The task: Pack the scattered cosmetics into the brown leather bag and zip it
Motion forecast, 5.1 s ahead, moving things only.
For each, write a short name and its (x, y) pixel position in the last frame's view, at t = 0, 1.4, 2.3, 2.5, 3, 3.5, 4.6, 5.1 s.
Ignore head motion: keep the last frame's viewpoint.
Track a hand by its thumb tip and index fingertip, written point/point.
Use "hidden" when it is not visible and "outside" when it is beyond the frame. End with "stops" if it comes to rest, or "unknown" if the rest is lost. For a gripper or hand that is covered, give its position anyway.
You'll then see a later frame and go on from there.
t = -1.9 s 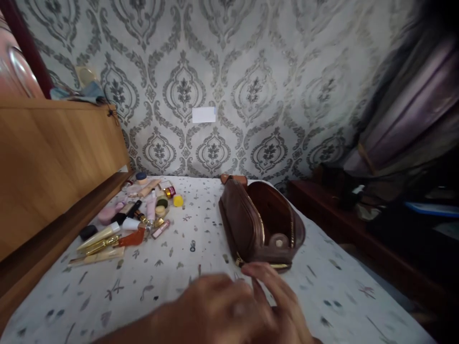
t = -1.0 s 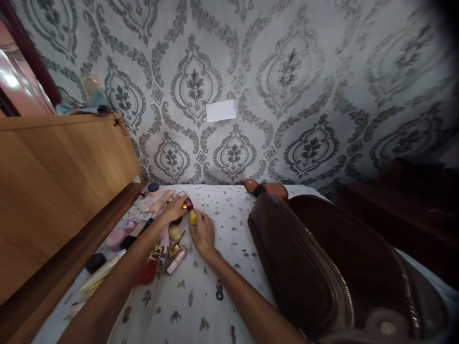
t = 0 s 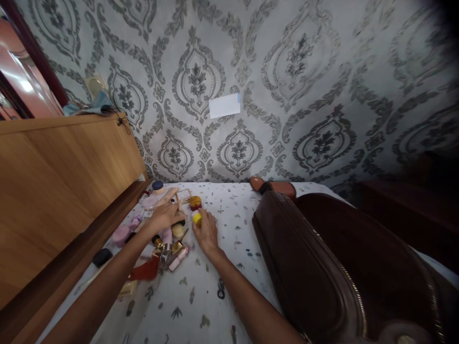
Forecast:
left hand: (185, 213)/(178, 213) (174, 211)/(183, 204) (158, 222)/(163, 222) (158, 229)/(161, 229) (173, 241)/(173, 234) (146, 201)/(148, 197) (137, 232)/(143, 221) (148, 215)/(150, 209)
right hand: (196, 223)/(197, 210) (197, 218)/(201, 210) (192, 220)/(191, 214) (192, 218)/(191, 213) (193, 216)/(193, 212) (197, 214)/(197, 209) stops

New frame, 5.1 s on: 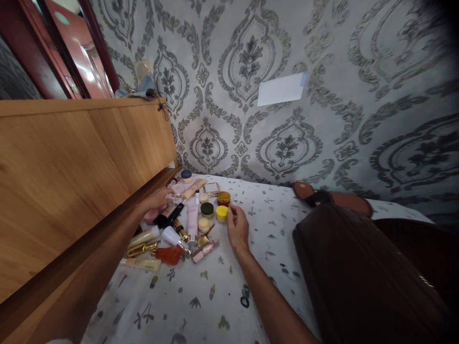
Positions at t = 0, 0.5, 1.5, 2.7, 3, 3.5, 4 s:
square glittery gold compact: (212, 188) (212, 189) (212, 193) (239, 210) (253, 228) (286, 296) outside
right hand: (229, 210)/(227, 206) (230, 211)/(227, 207) (230, 211)/(230, 199) (258, 216)/(243, 215) (282, 238)/(259, 230) outside/(298, 318) unknown

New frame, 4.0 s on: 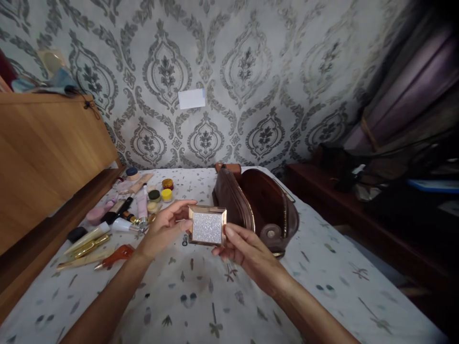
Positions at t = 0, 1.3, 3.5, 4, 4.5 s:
square glittery gold compact: (207, 226) (261, 205) hidden hidden hidden
left hand: (193, 220)/(197, 203) (246, 215)/(244, 200) (235, 239)/(252, 234) (236, 239)/(254, 234) (239, 240)/(256, 233)
right hand: (223, 227)/(210, 233) (271, 216)/(260, 201) unknown

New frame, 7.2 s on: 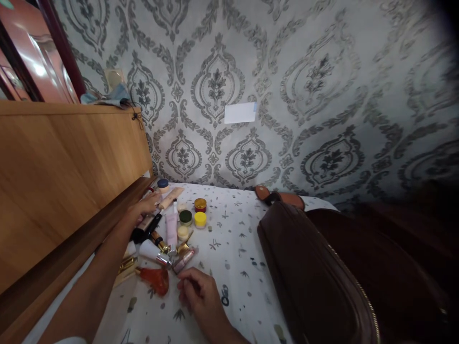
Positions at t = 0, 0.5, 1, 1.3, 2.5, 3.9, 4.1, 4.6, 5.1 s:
round clear jar with pink lid: (155, 197) (155, 194) (153, 193) (151, 192) (215, 239) (228, 256) (234, 258) (226, 262) (240, 274)
right hand: (180, 281)/(176, 282) (180, 280)/(176, 281) (179, 279)/(177, 284) (178, 280)/(178, 283) (232, 249)/(211, 249) (217, 266)/(231, 236) (219, 264)/(229, 240) (209, 275)/(222, 240) (260, 258)/(224, 262)

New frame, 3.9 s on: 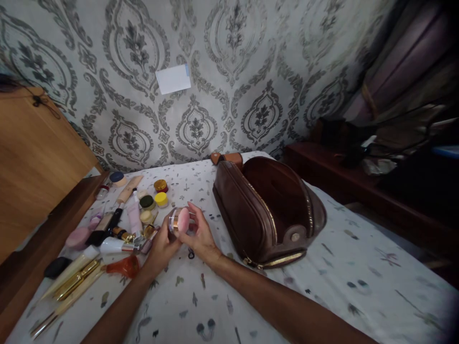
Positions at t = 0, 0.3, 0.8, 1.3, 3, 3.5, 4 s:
round clear jar with pink lid: (179, 221) (183, 221) (180, 227) (188, 232) hidden (260, 208) (288, 212)
left hand: (188, 235)/(179, 210) (182, 230)/(179, 210) (173, 224)/(167, 210) (170, 222)/(171, 215) (252, 227)/(270, 210) stops
right hand: (175, 233)/(186, 204) (176, 230)/(184, 208) (170, 242)/(181, 210) (201, 212)/(176, 227) unknown

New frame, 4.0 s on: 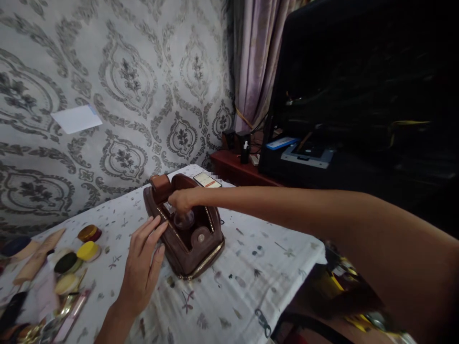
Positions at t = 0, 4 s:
left hand: (160, 244)/(168, 224) outside

